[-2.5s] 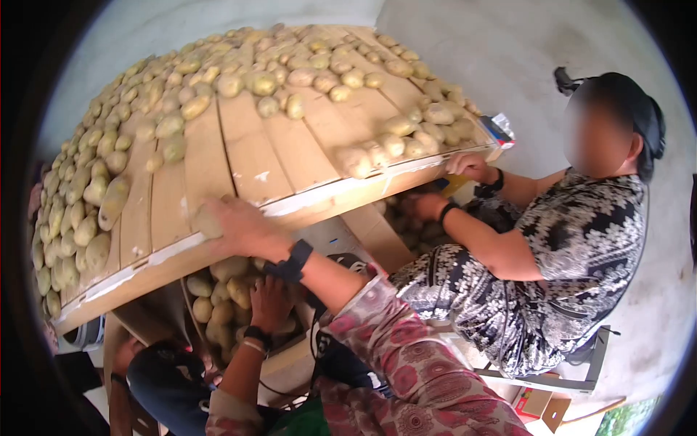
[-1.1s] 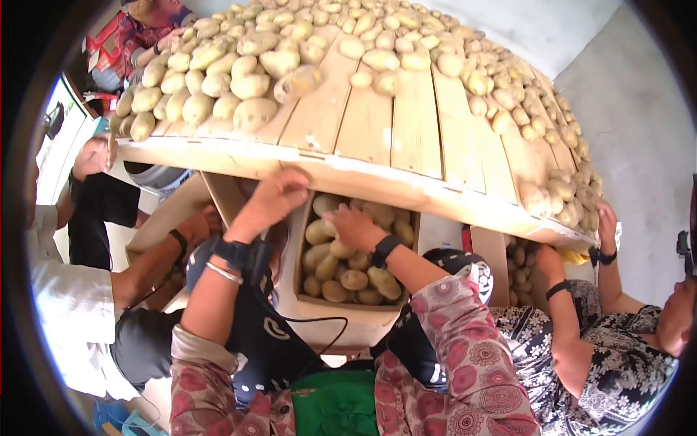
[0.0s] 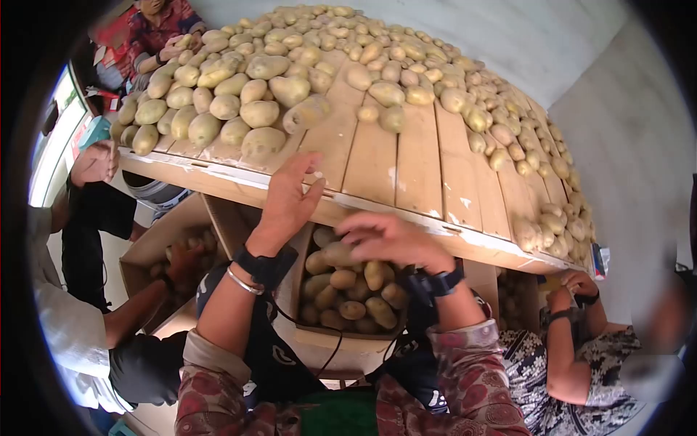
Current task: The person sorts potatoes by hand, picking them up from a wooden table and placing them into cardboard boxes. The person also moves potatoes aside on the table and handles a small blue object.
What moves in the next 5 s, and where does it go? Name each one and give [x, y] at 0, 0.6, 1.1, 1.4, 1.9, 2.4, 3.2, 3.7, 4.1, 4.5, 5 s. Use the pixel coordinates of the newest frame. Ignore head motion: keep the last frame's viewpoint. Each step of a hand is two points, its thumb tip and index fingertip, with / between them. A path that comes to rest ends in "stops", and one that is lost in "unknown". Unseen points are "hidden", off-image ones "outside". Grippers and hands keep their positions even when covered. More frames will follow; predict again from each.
round greenish potato: [393, 119] hidden hidden hidden [393, 192] [372, 174] [328, 149] [320, 153] [314, 156] [305, 161] [309, 160]
yellow oval potato: [369, 113] [368, 145] [366, 183] [365, 211] [412, 180] [414, 174] [409, 190] [366, 265] [361, 291] hidden hidden
left hand: [320, 179]/[320, 162] [298, 186]/[296, 172] [316, 193]/[314, 175] [350, 219]/[352, 183] [396, 220]/[385, 173] [385, 194]/[362, 152] [341, 170]/[323, 136] [327, 176]/[320, 142] [314, 179]/[311, 148] [308, 181]/[296, 135] [311, 177]/[301, 137]
right hand: [356, 247]/[344, 228] [360, 117]/[375, 107] [363, 161]/[372, 134] [361, 223]/[369, 188] [416, 176]/[403, 166] [433, 164]/[409, 158] [421, 178]/[403, 176] [363, 267]/[353, 251] [364, 294]/[356, 284] [348, 250]/[339, 239] [338, 265]/[331, 246]

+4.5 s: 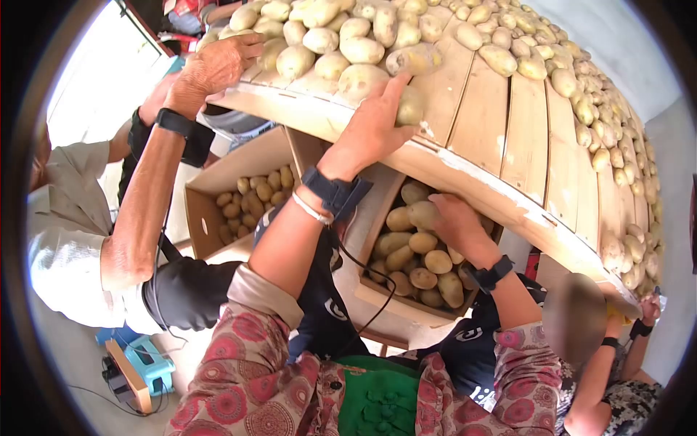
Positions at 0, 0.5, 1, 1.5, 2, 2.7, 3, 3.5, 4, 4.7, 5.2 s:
long greenish potato: [425, 215] [417, 215] [494, 143] [442, 80] [441, 86] stops
round greenish potato: [409, 107] [416, 106] [429, 116] [422, 110] [425, 107] [424, 118] [418, 113] [418, 113] [427, 113] stops
large pale potato: [465, 216] [465, 216] [465, 216] [465, 216] [465, 216] [465, 216] [463, 216] [460, 216] [437, 218] [496, 123] [474, 143]
left hand: [414, 127]/[407, 75] [417, 125]/[410, 78] [432, 136]/[426, 96] [427, 134]/[421, 90] [425, 133]/[415, 88] [432, 135]/[422, 80] [432, 120]/[424, 60] [405, 92]/[381, 54] [424, 134]/[424, 95] [428, 134]/[435, 97] [424, 134]/[430, 93]
right hand: [439, 215]/[433, 200] [423, 228]/[420, 206] [508, 132]/[489, 119] [446, 84]/[454, 60] [443, 91]/[450, 74] [443, 91]/[453, 65] [446, 211]/[439, 203] [452, 223]/[468, 194] [432, 233]/[437, 200] [472, 131]/[508, 104] [481, 149]/[495, 125]

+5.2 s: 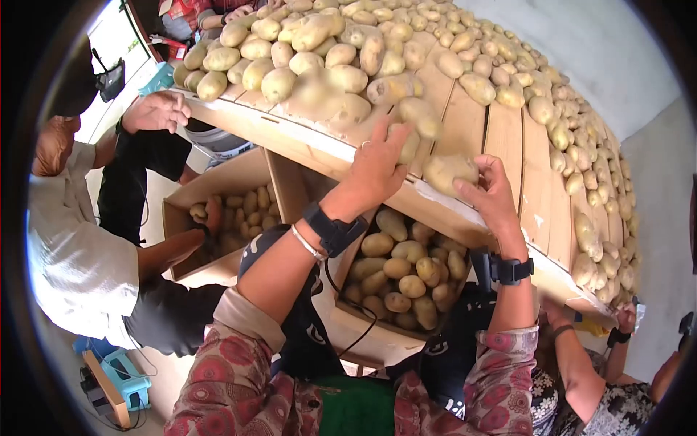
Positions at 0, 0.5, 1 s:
large pale potato: [450, 174] [449, 170] [439, 162]
right hand: [456, 181]/[471, 157] [444, 192]/[465, 146] [458, 159]/[457, 156]

